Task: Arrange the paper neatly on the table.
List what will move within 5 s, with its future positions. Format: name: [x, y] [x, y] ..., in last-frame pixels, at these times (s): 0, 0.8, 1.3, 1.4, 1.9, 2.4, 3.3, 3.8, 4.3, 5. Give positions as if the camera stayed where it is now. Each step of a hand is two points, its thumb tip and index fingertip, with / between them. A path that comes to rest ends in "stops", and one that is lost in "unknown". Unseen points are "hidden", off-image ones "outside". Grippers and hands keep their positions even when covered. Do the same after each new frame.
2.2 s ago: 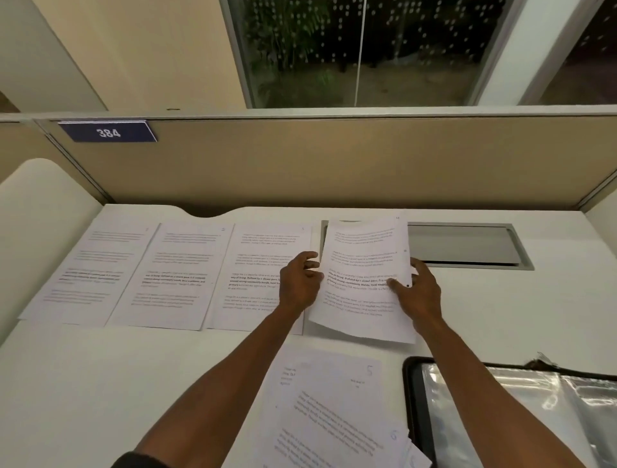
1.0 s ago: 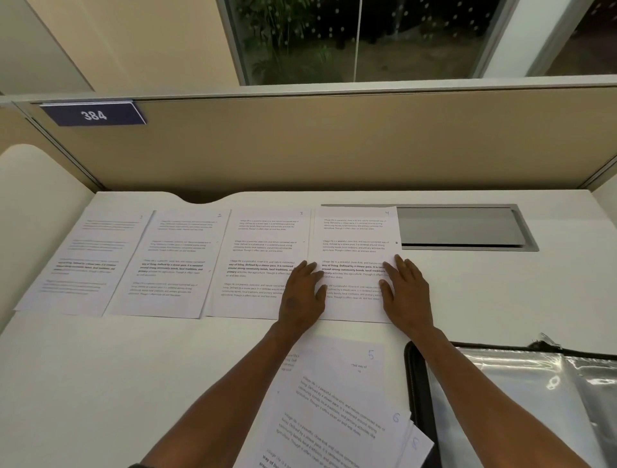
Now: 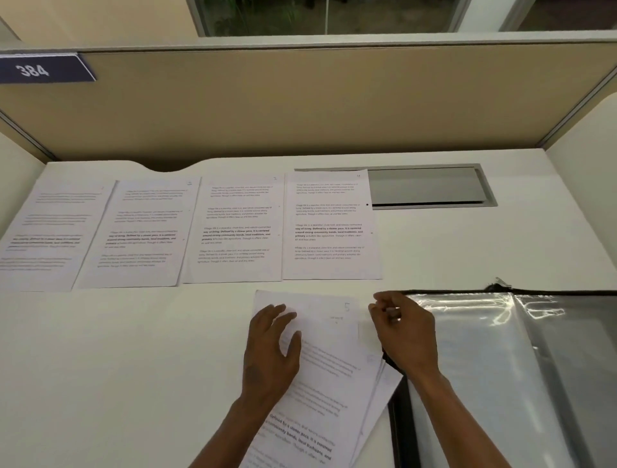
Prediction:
printed paper sheet numbered 5: [313, 311] [313, 311] [313, 311] [313, 311] [309, 322] [312, 323] [378, 301] [441, 296] [456, 232] [433, 228]
printed paper sheet numbered 6: [310, 398] [296, 450] [302, 465] stops
left hand: [298, 334]/[293, 314] [294, 387]/[279, 352] [294, 388]/[279, 354] [294, 388]/[280, 354] [294, 389]/[278, 351] [287, 409]/[273, 365] [323, 326]/[304, 288] [377, 279]/[370, 259] [419, 247]/[410, 219] [409, 252]/[399, 229]
right hand: [374, 307]/[377, 297] [332, 408]/[332, 396] [364, 345]/[379, 328] [363, 322]/[369, 315] [336, 314]/[348, 303] [352, 287]/[353, 286] [511, 244]/[511, 228] [500, 319]/[503, 306] [489, 228]/[496, 221] [461, 237]/[476, 222]

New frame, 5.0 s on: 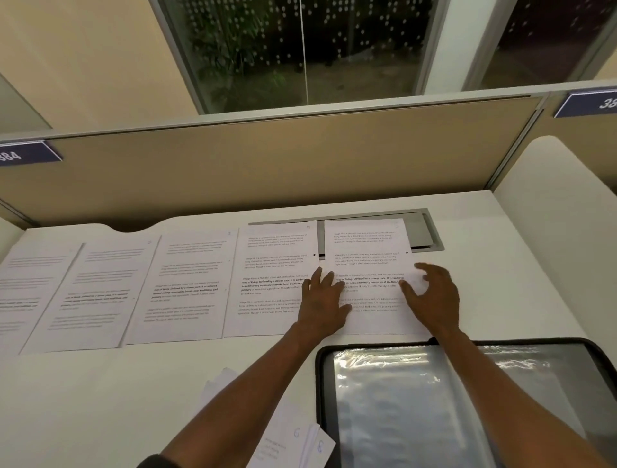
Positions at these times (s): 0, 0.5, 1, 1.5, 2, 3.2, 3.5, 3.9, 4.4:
printed paper sheet numbered 6: [278, 436] [278, 436] [278, 436] [278, 436] outside [401, 383] [465, 328] [494, 278] [469, 263]
left hand: [349, 302]/[341, 278] [347, 301]/[340, 276] [268, 389]/[257, 368] [238, 465]/[211, 426] [234, 463]/[206, 415] [351, 353]/[349, 334] [427, 320]/[398, 280] [465, 298]/[466, 271] [449, 286]/[448, 270]
right hand: [401, 285]/[416, 268] [394, 300]/[403, 284] [335, 414]/[338, 396] [290, 453]/[312, 418] [308, 436]/[309, 439] [494, 400]/[463, 371] [534, 356]/[537, 343] [546, 290]/[549, 266] [524, 280]/[516, 270]

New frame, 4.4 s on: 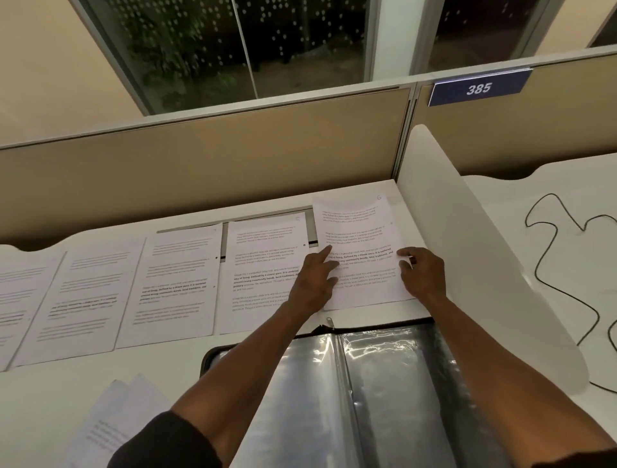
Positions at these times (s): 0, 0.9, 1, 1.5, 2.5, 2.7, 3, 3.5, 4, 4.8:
printed paper sheet numbered 7: [104, 426] [104, 426] [104, 426] [104, 426] [104, 426] outside outside outside outside outside
left hand: [334, 277]/[336, 262] [337, 285]/[337, 268] [336, 285]/[337, 267] [284, 296]/[279, 274] outside/[64, 434] outside/[57, 431] outside/[48, 425] outside outside outside
right hand: [405, 265]/[399, 256] [404, 280]/[403, 266] [405, 279]/[403, 264] [364, 289]/[368, 267] outside/[160, 463] outside outside outside outside outside

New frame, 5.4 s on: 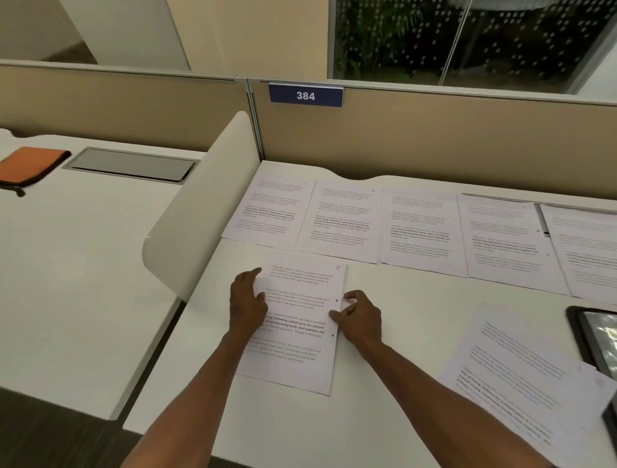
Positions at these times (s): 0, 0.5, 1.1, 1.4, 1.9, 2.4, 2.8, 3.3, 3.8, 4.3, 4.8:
printed paper sheet numbered 9: [511, 388] [511, 388] [511, 388] [498, 403] [494, 412] [541, 419] [551, 422] [529, 401] [516, 369] [523, 368] [525, 364]
printed paper sheet numbered 8: [596, 388] [596, 388] [596, 388] [596, 388] [596, 388] [476, 352] [445, 361] [401, 335] [395, 337] [391, 333] [391, 333]
left hand: [261, 298]/[259, 272] [371, 338]/[370, 314] [482, 384]/[457, 344] [475, 376]/[445, 333] [477, 370]/[478, 365] [508, 377]/[498, 389] [446, 382]/[438, 362] [402, 363]/[389, 346] [394, 362]/[385, 344] [408, 369]/[391, 339] [410, 368]/[391, 338]
right hand: [331, 313]/[343, 302] [451, 363]/[458, 361] [507, 423]/[539, 411] [508, 430]/[541, 408] [548, 416]/[584, 406] outside outside [606, 392]/[605, 394] [571, 352]/[584, 342] [505, 396]/[515, 371] [503, 388]/[518, 363]

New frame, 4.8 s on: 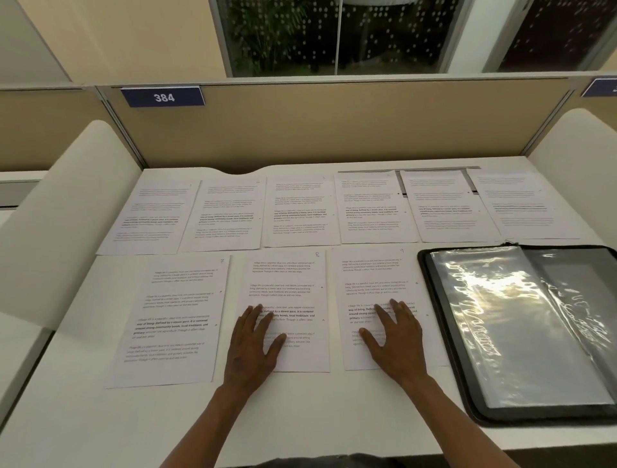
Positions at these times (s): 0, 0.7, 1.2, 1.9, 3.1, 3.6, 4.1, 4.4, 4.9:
printed paper sheet numbered 9: [386, 307] [386, 291] stops
left hand: [281, 335]/[269, 313] [293, 336]/[278, 315] [292, 336]/[279, 313] [289, 337]/[278, 313] [267, 318]/[251, 295] [212, 305]/[190, 283] [150, 265]/[128, 248] [142, 246]/[119, 229] [132, 234]/[108, 225]
right hand: [363, 331]/[378, 307] [354, 332]/[368, 307] [357, 334]/[376, 309] [350, 335]/[370, 312] [330, 296]/[346, 267] [274, 286]/[289, 244] [189, 256]/[200, 214] [167, 242]/[175, 208] [164, 252]/[166, 235]

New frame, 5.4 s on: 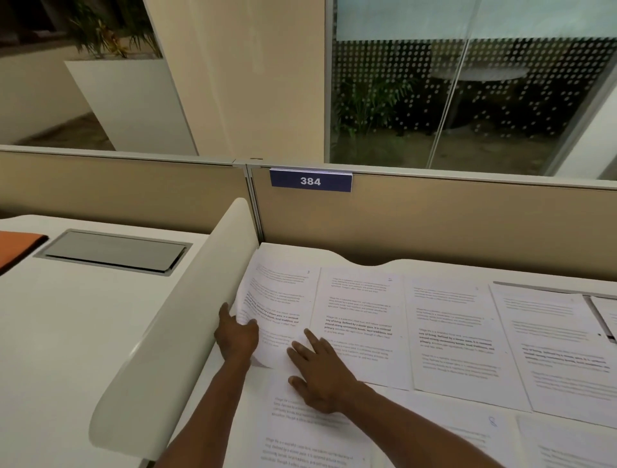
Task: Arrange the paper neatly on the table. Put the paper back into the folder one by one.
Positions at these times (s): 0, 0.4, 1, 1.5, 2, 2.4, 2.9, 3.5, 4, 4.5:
printed paper sheet numbered 1: [275, 311] [285, 298] [444, 425] outside outside outside outside outside outside outside
left hand: [253, 321]/[225, 305] [279, 299]/[254, 278] [415, 426]/[397, 400] outside outside outside outside outside outside outside
right hand: [289, 371]/[293, 340] [320, 328]/[334, 321] [489, 465]/[494, 420] outside outside outside outside outside outside outside

